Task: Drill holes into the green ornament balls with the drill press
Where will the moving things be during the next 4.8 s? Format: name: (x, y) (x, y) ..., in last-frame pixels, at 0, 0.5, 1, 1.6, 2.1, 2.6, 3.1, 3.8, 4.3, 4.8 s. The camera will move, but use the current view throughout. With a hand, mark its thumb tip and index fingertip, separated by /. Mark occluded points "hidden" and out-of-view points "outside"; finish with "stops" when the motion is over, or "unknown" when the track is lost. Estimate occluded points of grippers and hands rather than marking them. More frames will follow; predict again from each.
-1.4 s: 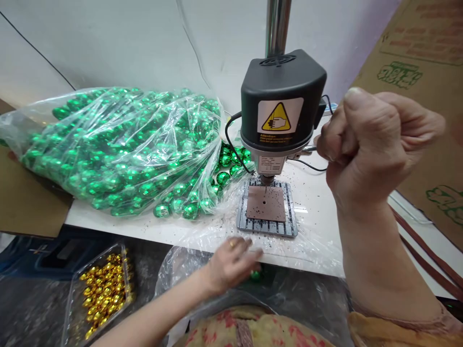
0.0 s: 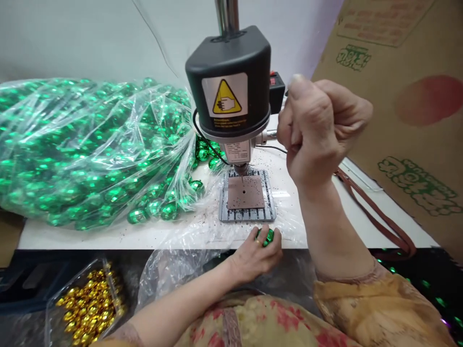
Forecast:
drill press feed lever: (279, 135) (283, 136) (279, 137) (282, 135) (282, 133) (280, 135) (275, 140) (275, 146) (275, 144) (272, 137)
green ornament ball: (265, 236) (222, 213) (219, 201) (238, 184) (244, 187) (245, 189) (243, 189) (243, 189) (242, 188) (247, 268)
left hand: (274, 257)/(283, 252) (223, 208)/(223, 201) (226, 201)/(217, 192) (237, 184)/(233, 175) (247, 193)/(240, 177) (250, 195)/(242, 180) (251, 195)/(243, 180) (250, 196)/(242, 180) (250, 195)/(243, 180) (257, 280)/(257, 257)
right hand: (296, 70)/(306, 140) (295, 77)/(300, 144) (290, 87)/(298, 146) (301, 91)/(296, 143) (299, 92)/(299, 144) (285, 111)/(295, 160) (282, 138)/(299, 175) (276, 161)/(303, 184) (272, 162)/(301, 187) (287, 92)/(295, 148)

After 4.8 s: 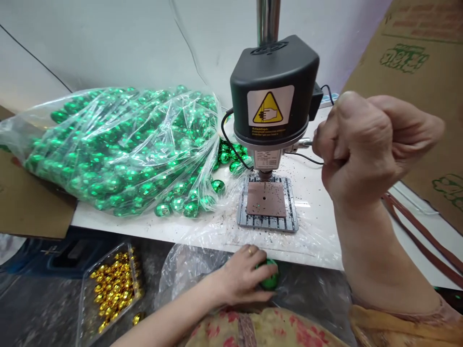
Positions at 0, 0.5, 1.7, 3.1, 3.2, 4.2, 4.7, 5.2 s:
green ornament ball: (218, 187) (219, 185) (260, 191) (266, 193) (266, 193) (263, 211) hidden hidden
left hand: (274, 291)/(275, 266) (222, 189)/(226, 180) (263, 196)/(257, 183) (271, 199)/(263, 185) (271, 199)/(263, 185) (273, 220)/(263, 205) (225, 229)/(227, 221) (206, 200)/(206, 189)
right hand: (337, 99)/(339, 157) (338, 107)/(339, 162) (339, 116)/(343, 168) (320, 161)/(339, 194) (320, 162)/(338, 194) (338, 95)/(346, 152) (338, 108)/(341, 161) (338, 107)/(339, 161)

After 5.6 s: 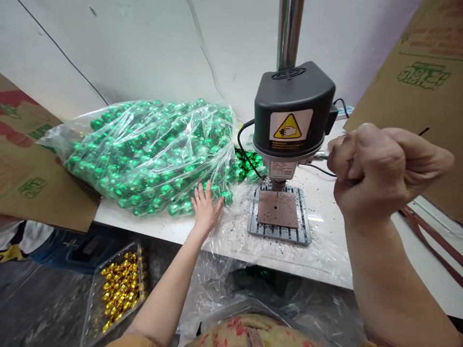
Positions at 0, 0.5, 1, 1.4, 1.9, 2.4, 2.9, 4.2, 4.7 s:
drill press feed lever: (328, 157) (335, 159) (354, 163) (356, 168) (329, 151) (335, 161) (343, 175) (351, 150) (319, 165)
green ornament ball: (226, 198) (226, 198) (226, 198) (226, 198) (226, 198) (226, 198) hidden (226, 193) (244, 199)
left hand: (222, 198)/(214, 184) (220, 207)/(219, 200) (218, 207)/(220, 205) (219, 206)/(221, 202) (218, 207)/(220, 202) (217, 209)/(219, 205) (241, 196)/(246, 189) (230, 200)/(228, 186) (250, 195)/(251, 189)
right hand: (360, 126)/(354, 176) (356, 135)/(355, 182) (374, 132)/(350, 179) (374, 120)/(358, 166) (337, 111)/(325, 107) unknown

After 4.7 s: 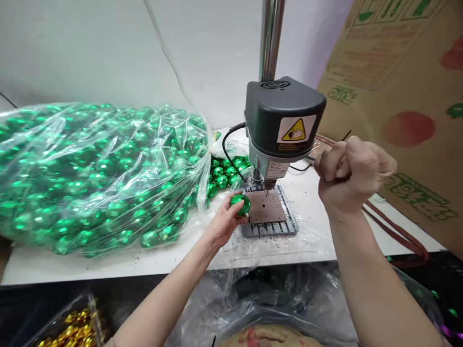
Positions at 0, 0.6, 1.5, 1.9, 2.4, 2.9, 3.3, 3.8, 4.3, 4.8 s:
drill press feed lever: (316, 161) (316, 163) (326, 156) (323, 155) (318, 144) (319, 156) (317, 159) (316, 161) (313, 162) (320, 154)
green ornament ball: (240, 204) (249, 202) (261, 198) (263, 199) (267, 201) stops
left hand: (246, 198)/(242, 193) (248, 194)/(248, 188) (267, 200)/(257, 189) (269, 204)/(260, 190) (274, 207)/(265, 192) stops
right hand: (346, 141)/(345, 178) (351, 137)/(347, 175) (359, 139)/(343, 177) (348, 136)/(342, 175) (330, 78)/(341, 118) (345, 130)/(345, 169) (343, 147)/(347, 182) (341, 163)/(344, 186) (327, 174)/(343, 192) (343, 114)/(351, 150)

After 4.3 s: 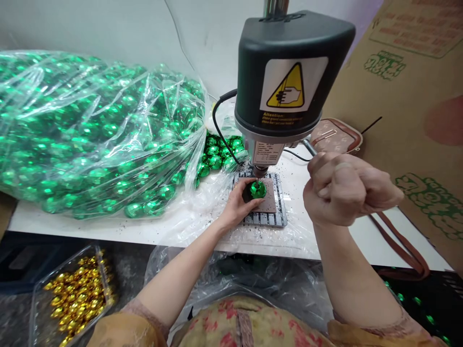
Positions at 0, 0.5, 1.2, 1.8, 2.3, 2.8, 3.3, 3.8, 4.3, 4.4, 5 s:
drill press feed lever: (313, 150) (321, 139) (320, 141) (323, 137) (329, 138) (336, 133) (336, 134) (325, 139) (317, 145) (316, 147) (314, 150)
green ornament ball: (258, 190) (257, 191) (246, 263) hidden hidden hidden hidden hidden hidden hidden hidden
green ornament ball: (203, 170) (203, 170) (203, 170) (204, 157) (244, 187) (252, 187) (258, 189) stops
left hand: (264, 198)/(256, 181) (263, 197)/(254, 180) (242, 260)/(251, 252) (215, 161)/(209, 148) (241, 187)/(233, 178) (249, 189)/(243, 177) (260, 194)/(253, 180) stops
right hand: (326, 169)/(343, 195) (375, 68)/(371, 136) (379, 71)/(370, 138) (382, 73)/(361, 140) (408, 52)/(354, 139) unknown

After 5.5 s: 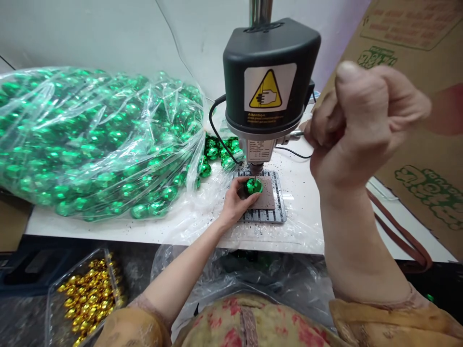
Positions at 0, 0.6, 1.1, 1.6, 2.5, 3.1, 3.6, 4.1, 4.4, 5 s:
drill press feed lever: (305, 133) (303, 134) (304, 135) (307, 136) (311, 134) (304, 139) (302, 145) (304, 140) (308, 132) (306, 132)
green ornament ball: (254, 187) (257, 260) hidden hidden hidden hidden hidden hidden hidden hidden
green ornament ball: (205, 170) (205, 170) (206, 166) (240, 182) (258, 188) (257, 186) (257, 186) (256, 188) (257, 213) (249, 276)
left hand: (260, 192)/(251, 179) (258, 271)/(266, 263) (214, 172)/(209, 159) (244, 184)/(237, 172) (261, 194)/(254, 178) (262, 196)/(255, 178) (262, 196)/(255, 178) (262, 195)/(254, 178) (263, 219)/(255, 200) (209, 190)/(219, 184)
right hand: (340, 71)/(339, 131) (347, 69)/(347, 125) (349, 72)/(337, 133) (344, 73)/(339, 132) (351, 55)/(335, 129) (331, 131)/(339, 175) (324, 158)/(333, 182) (325, 130)/(332, 172) (340, 40)/(348, 107) (342, 47)/(341, 114)

